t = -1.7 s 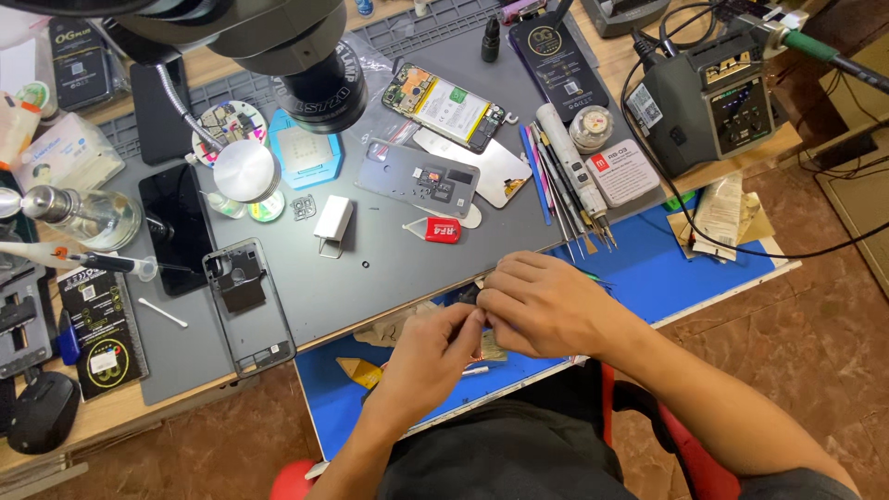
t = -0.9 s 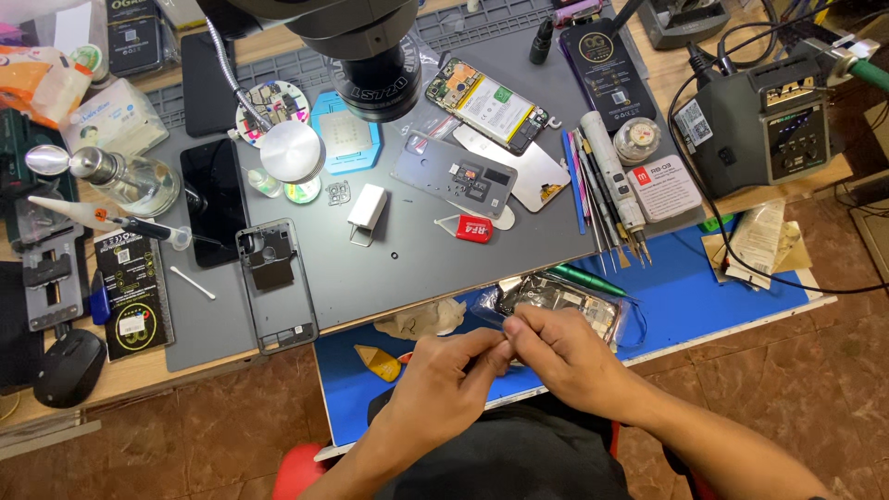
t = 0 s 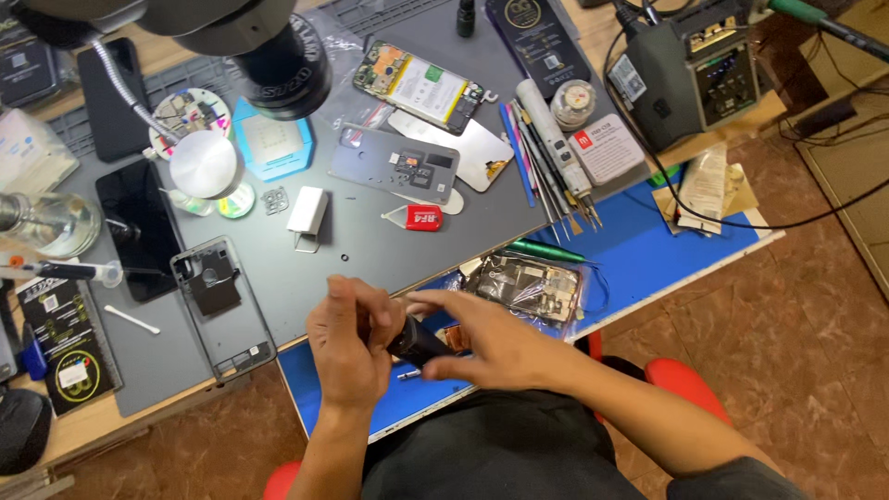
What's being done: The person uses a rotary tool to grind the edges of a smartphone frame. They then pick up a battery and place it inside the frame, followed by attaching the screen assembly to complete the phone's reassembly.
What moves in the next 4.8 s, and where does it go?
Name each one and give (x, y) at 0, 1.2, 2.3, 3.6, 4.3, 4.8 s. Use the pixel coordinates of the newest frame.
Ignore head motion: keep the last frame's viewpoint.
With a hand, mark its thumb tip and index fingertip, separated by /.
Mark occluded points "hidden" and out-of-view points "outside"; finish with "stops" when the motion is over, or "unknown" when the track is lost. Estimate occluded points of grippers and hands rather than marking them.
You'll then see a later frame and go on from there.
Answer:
black phone mid-frame: (222, 308) (222, 308) (222, 308) (222, 308) (215, 306) (199, 312)
white charger plug: (307, 211) (307, 211) hidden (399, 34) (371, 39) (371, 39)
black rotary tool: (421, 344) (615, 228) (594, 241) stops
tiny black side button: hidden hidden hidden (293, 233) (296, 233) (279, 251)
left hand: (325, 280)/(388, 322) (445, 298)/(438, 299) (181, 314)/(159, 293) (190, 316)/(165, 303) (252, 303)/(150, 299) (168, 343)/(191, 282)
right hand: (418, 378)/(407, 304) (594, 240)/(607, 208) (330, 218)/(293, 226) (406, 80)/(409, 73) (315, 228)/(321, 229) (299, 252)/(304, 248)

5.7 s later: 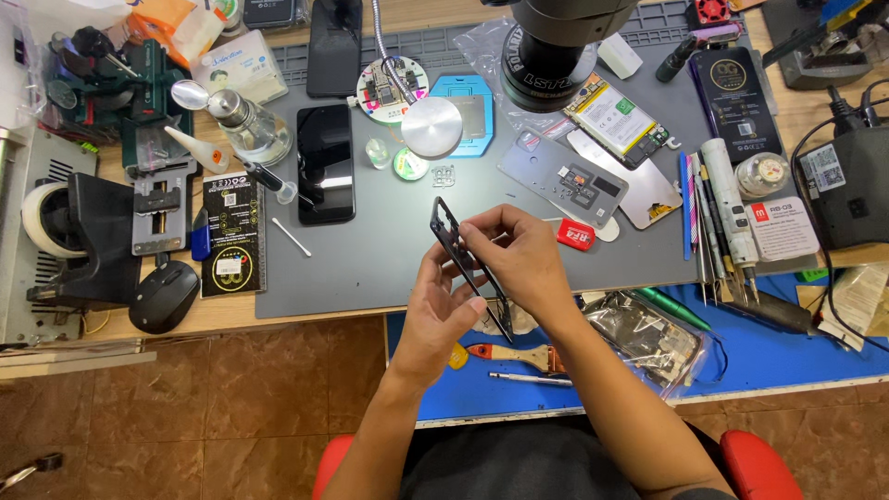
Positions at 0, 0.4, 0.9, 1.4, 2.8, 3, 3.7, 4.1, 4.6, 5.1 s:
black phone mid-frame: (469, 269) (464, 270) (462, 268) (460, 268) (444, 263) (442, 262) (404, 247) (399, 246) (411, 247) (432, 252)
left hand: (488, 300)/(463, 233) (467, 291)/(461, 237) (466, 283)/(458, 234) (469, 282)/(453, 229) (439, 274)/(440, 229) (432, 268)/(440, 229) (402, 259)/(397, 217) (397, 257)/(394, 217) (410, 260)/(408, 222) (442, 270)/(427, 226)
right hand: (458, 230)/(463, 225) (457, 231)/(460, 230) (459, 227)/(462, 229) (446, 228)/(454, 230) (445, 211)/(448, 236) (449, 213)/(447, 228) (517, 231)/(512, 225) (523, 195)/(524, 195) (516, 190)/(522, 199) (441, 226)/(448, 230)

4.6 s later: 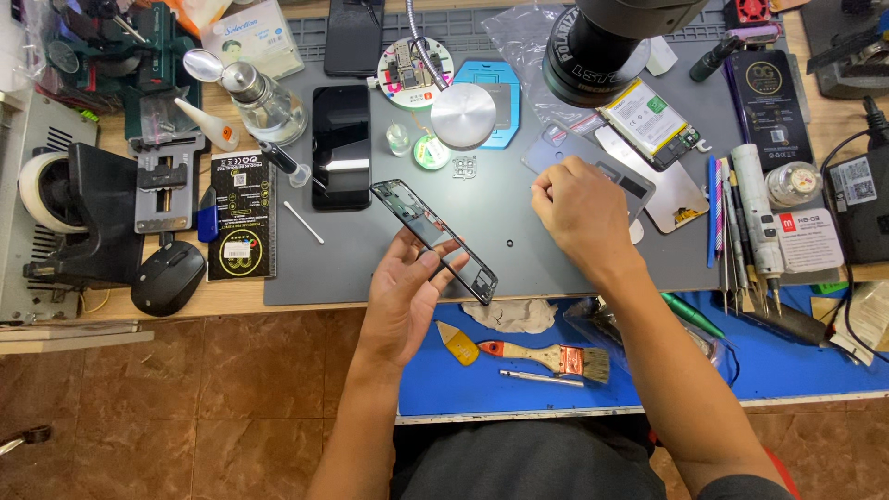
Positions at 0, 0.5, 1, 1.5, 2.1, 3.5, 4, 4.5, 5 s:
black phone mid-frame: (433, 242) (455, 248) (468, 251) (461, 252) (452, 241) (461, 254) (467, 261) (496, 274) (493, 273)
phone screen assembly with battery: (647, 119) (647, 119) (647, 119) (647, 119) (647, 119) (639, 106) (645, 111) (585, 216) (515, 237)
left hand: (433, 255)/(429, 214) (466, 267)/(449, 220) (486, 273)/(457, 218) (471, 270)/(457, 222) (461, 262)/(444, 216) (437, 253)/(419, 207) (441, 257)/(426, 211) (475, 270)/(453, 216) (475, 271)/(446, 218)
right hand: (539, 186)/(545, 196) (466, 222)/(471, 225) (459, 225)/(467, 232) (463, 229)/(464, 233) (481, 300)/(493, 219) (624, 157)/(660, 115) (665, 87)/(658, 91) (621, 211)/(611, 200) (534, 246)/(532, 228)

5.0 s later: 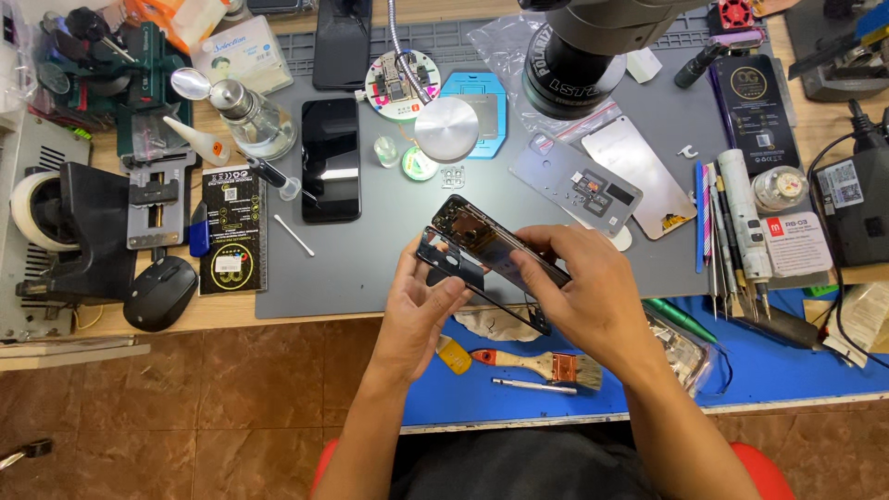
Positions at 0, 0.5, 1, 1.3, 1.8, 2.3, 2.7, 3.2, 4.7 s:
black phone mid-frame: (481, 282) (475, 281) (452, 291) (420, 315) (442, 318) (472, 322) (475, 323) (467, 327) (351, 304)
phone screen assembly with battery: (500, 247) (496, 249) (521, 233) (463, 263) (445, 272) (434, 266) stops
left hand: (462, 281)/(434, 228) (451, 283)/(434, 228) (395, 269)/(433, 227) (365, 284)/(406, 230) (401, 289)/(425, 238) (453, 300)/(449, 245) (459, 303)/(454, 244) (434, 298)/(455, 247) (294, 290)/(329, 231)
right hand: (519, 255)/(517, 238) (511, 257)/(511, 238) (548, 231)/(550, 214) (482, 253)/(476, 235) (459, 258)/(455, 249) (452, 244)/(446, 232) (451, 240)/(451, 241) (461, 242)/(459, 240) (444, 275)/(455, 262)

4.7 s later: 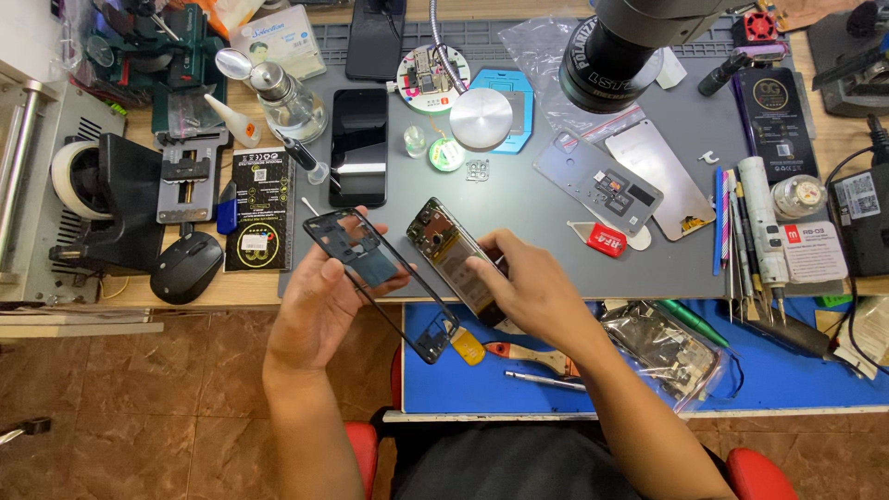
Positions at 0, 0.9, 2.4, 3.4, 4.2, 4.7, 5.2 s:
black phone mid-frame: (381, 285) (482, 262) (458, 249) (455, 272) (483, 278) (491, 256) (476, 242)
phone screen assembly with battery: (457, 261) (497, 234) (461, 245) (456, 270) (482, 275) (491, 253) (476, 239)
left hand: (330, 265)/(361, 214) (462, 254)/(450, 212) (426, 229)/(418, 212) (425, 246)/(444, 210) (476, 236)/(521, 240) (495, 212)/(530, 235) (474, 193)/(520, 220)
right hand: (470, 263)/(479, 252) (515, 249)/(516, 232) (508, 286)/(488, 249) (523, 275)/(486, 285) (541, 214)/(530, 203) (552, 214)/(547, 211) (537, 193)/(533, 191)

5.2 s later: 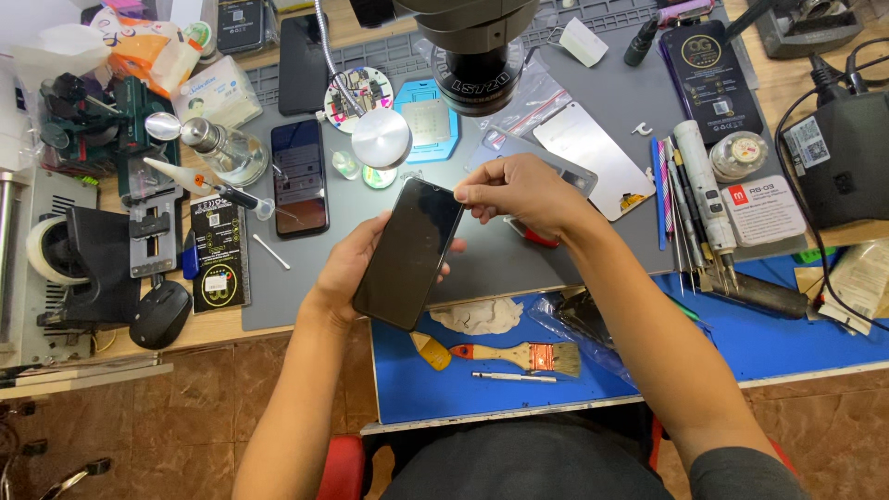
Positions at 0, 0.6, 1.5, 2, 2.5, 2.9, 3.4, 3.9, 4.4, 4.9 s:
black phone mid-frame: (407, 256) (399, 258) (396, 258) (393, 254) (387, 248) (385, 246) (367, 243) (354, 247) (363, 254) (377, 255)
phone screen assembly with battery: (407, 253) (399, 255) (396, 255) (393, 252) (387, 246) (385, 243) (367, 240) (353, 244) (364, 251) (377, 252)
left hand: (392, 210)/(446, 228) (416, 254)/(423, 230) (413, 262)/(426, 237) (429, 259)/(423, 243) (414, 231)/(407, 225) (410, 221)/(399, 218) (382, 223)/(372, 212) (357, 225)/(348, 215) (356, 233)/(367, 216) (367, 241)/(373, 221)
right hand: (460, 198)/(461, 196) (436, 196)/(438, 196) (443, 205)/(445, 204) (435, 193)/(440, 196) (417, 203)/(430, 189) (414, 239)/(425, 240) (418, 258)/(420, 252) (431, 273)/(425, 250) (422, 302)/(420, 274) (411, 314)/(384, 295)

